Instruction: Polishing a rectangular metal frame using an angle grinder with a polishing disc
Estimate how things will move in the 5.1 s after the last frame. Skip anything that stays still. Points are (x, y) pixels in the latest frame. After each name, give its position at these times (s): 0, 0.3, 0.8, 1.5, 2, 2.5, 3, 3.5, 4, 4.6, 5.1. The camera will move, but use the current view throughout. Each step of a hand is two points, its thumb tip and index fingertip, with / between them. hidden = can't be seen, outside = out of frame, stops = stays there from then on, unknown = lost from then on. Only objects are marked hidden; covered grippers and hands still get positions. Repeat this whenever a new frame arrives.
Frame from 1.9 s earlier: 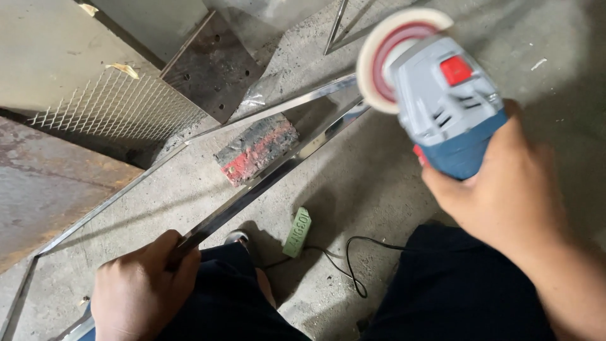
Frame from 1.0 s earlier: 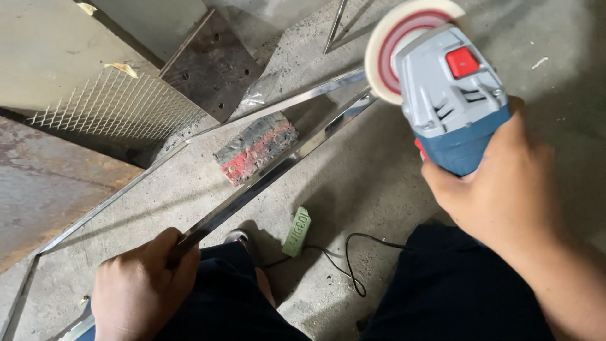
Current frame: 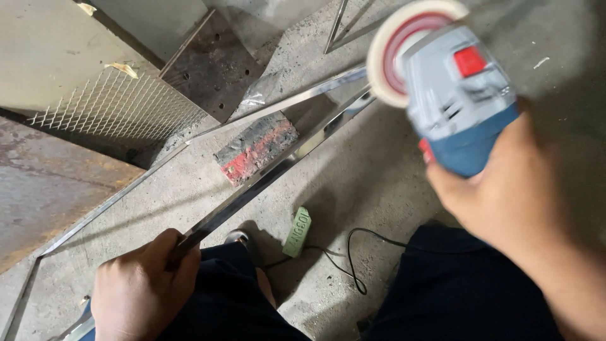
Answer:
blue and gray angle grinder with polishing disc: (458, 106) (448, 108) (471, 100) (433, 129) (434, 128) (442, 125) (385, 161) (432, 133) (483, 125) (534, 144) (477, 152)
shiny metal tube frame: (270, 174) (271, 175) (273, 177) (266, 176) (257, 186) (257, 186) (253, 184) (254, 189) (259, 181) (243, 195) (216, 212)
left hand: (190, 247)/(170, 269) (190, 248)/(170, 268) (190, 251)/(169, 272) (192, 243)/(172, 267) (197, 243)/(177, 261) (196, 242)/(174, 263) (201, 238)/(178, 256) (201, 240)/(179, 261) (201, 240)/(181, 258) (201, 238)/(180, 254) outside/(350, 262)
right hand: (432, 160)/(491, 126) (425, 164)/(483, 122) (443, 153)/(502, 109) (420, 183)/(464, 138) (413, 181)/(467, 145) (417, 181)/(471, 143) (382, 209)/(425, 155) (409, 186)/(473, 159) (437, 172)/(485, 133) (521, 171)/(504, 133) (443, 197)/(449, 180)

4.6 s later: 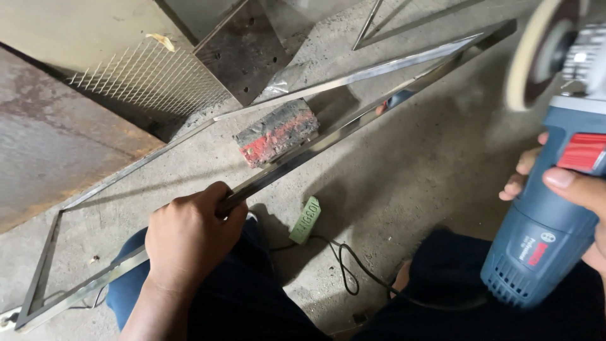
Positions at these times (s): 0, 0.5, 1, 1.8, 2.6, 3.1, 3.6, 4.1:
blue and gray angle grinder with polishing disc: (568, 152) (518, 149) (499, 165) (463, 157) (476, 147) (454, 149) (470, 152) (415, 161)
shiny metal tube frame: (279, 170) (263, 179) (263, 179) (270, 173) (270, 174) (275, 165) stops
left hand: (238, 205)/(218, 216) (409, 309)/(386, 236) (472, 321)/(446, 234) (284, 192)/(249, 176) (273, 187)/(240, 200) (263, 183)/(244, 192) (261, 182)/(246, 192) (266, 178)/(248, 189)
right hand: (552, 175)/(538, 140) (478, 188)/(485, 173) (448, 241)/(432, 205) (419, 203)/(422, 192) (414, 197)/(425, 176) (396, 198)/(408, 186) (405, 197)/(422, 169) (376, 209)/(382, 201)

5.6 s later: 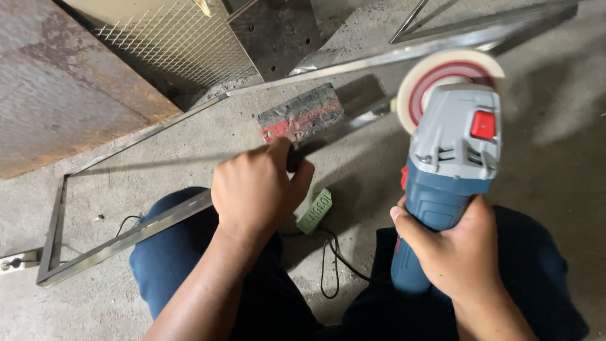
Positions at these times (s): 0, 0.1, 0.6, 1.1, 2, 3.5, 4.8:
blue and gray angle grinder with polishing disc: (450, 170) (466, 162) (466, 174) (475, 175) (496, 180) (428, 176) (440, 171)
shiny metal tube frame: (311, 145) (310, 148) (311, 146) (314, 156) (306, 157) (310, 153) (310, 152)
left hand: (299, 158)/(279, 167) (300, 163)/(277, 171) (302, 158)/(285, 167) (299, 175)/(289, 179) (293, 178)/(272, 185) (291, 175)/(278, 183) (294, 175)/(280, 184)
right hand: (399, 208)/(410, 193) (404, 203)/(416, 191) (405, 219)/(419, 211) (413, 227)/(424, 210) (441, 228)/(457, 210) (400, 217)/(418, 183) (404, 219)/(418, 197)

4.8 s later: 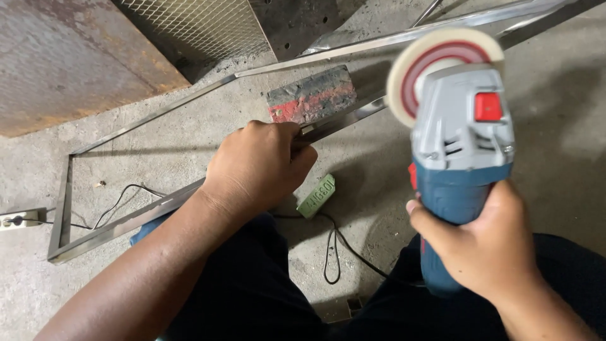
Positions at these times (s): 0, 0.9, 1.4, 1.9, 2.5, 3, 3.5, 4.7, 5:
blue and gray angle grinder with polishing disc: (459, 159) (456, 165) (457, 161) (524, 177) (456, 174) (474, 168) (452, 174) (435, 168) (424, 167)
right hand: (414, 206)/(432, 185) (415, 211)/(442, 198) (419, 208)/(453, 164) (458, 212)/(483, 193) (414, 205)/(461, 169) (423, 202)/(478, 165) (413, 207)/(468, 168) (400, 208)/(453, 160) (394, 205)/(444, 162)

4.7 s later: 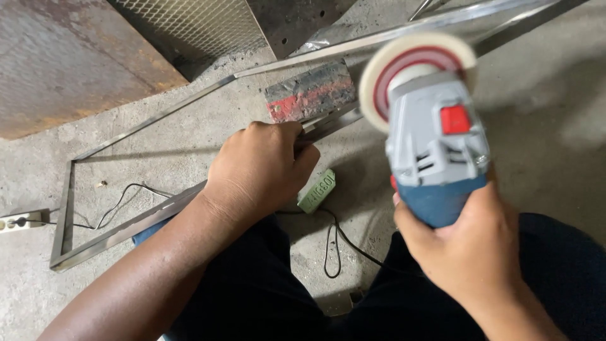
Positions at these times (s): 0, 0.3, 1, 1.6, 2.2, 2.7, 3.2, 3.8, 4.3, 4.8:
blue and gray angle grinder with polishing disc: (436, 159) (425, 159) (438, 148) (444, 146) (440, 150) (473, 133) (466, 135) (454, 128) (506, 120) (538, 160)
shiny metal tube frame: (322, 127) (321, 128) (319, 126) (320, 124) (319, 126) (318, 125) (319, 127) (317, 127) (315, 127) (313, 142)
left hand: (306, 150)/(287, 159) (306, 150)/(289, 155) (303, 147)/(288, 153) (302, 146)/(287, 153) (301, 148)/(284, 155) (296, 149)/(282, 159) (298, 151)/(283, 159) (297, 152)/(283, 161) (292, 154)/(280, 162) (282, 169)/(264, 178)
right hand: (401, 200)/(454, 152) (395, 198)/(444, 154) (401, 194)/(450, 144) (402, 190)/(455, 140) (405, 194)/(453, 154) (420, 182)/(473, 144) (417, 185)/(468, 153) (411, 180)/(462, 148) (446, 160)/(485, 129) (466, 200)/(482, 200)

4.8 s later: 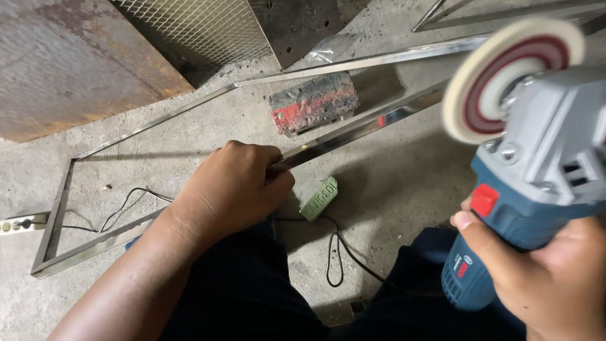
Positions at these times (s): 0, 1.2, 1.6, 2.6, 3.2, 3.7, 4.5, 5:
blue and gray angle grinder with polishing disc: (535, 170) (444, 165) (423, 167) (431, 155) (451, 151) (421, 167) (533, 171) (495, 156)
left hand: (282, 176)/(264, 185) (286, 165)/(272, 175) (287, 164)/(272, 171) (285, 165)/(271, 173) (284, 164)/(271, 172) (286, 165)/(271, 173) (274, 179)/(257, 188) (286, 175)/(264, 183)
right hand: (464, 209)/(479, 210) (404, 210)/(447, 175) (394, 210)/(441, 180) (395, 200)/(443, 169) (404, 197)/(450, 179) (395, 215)/(437, 179) (463, 208)/(495, 186) (442, 194)/(492, 164)

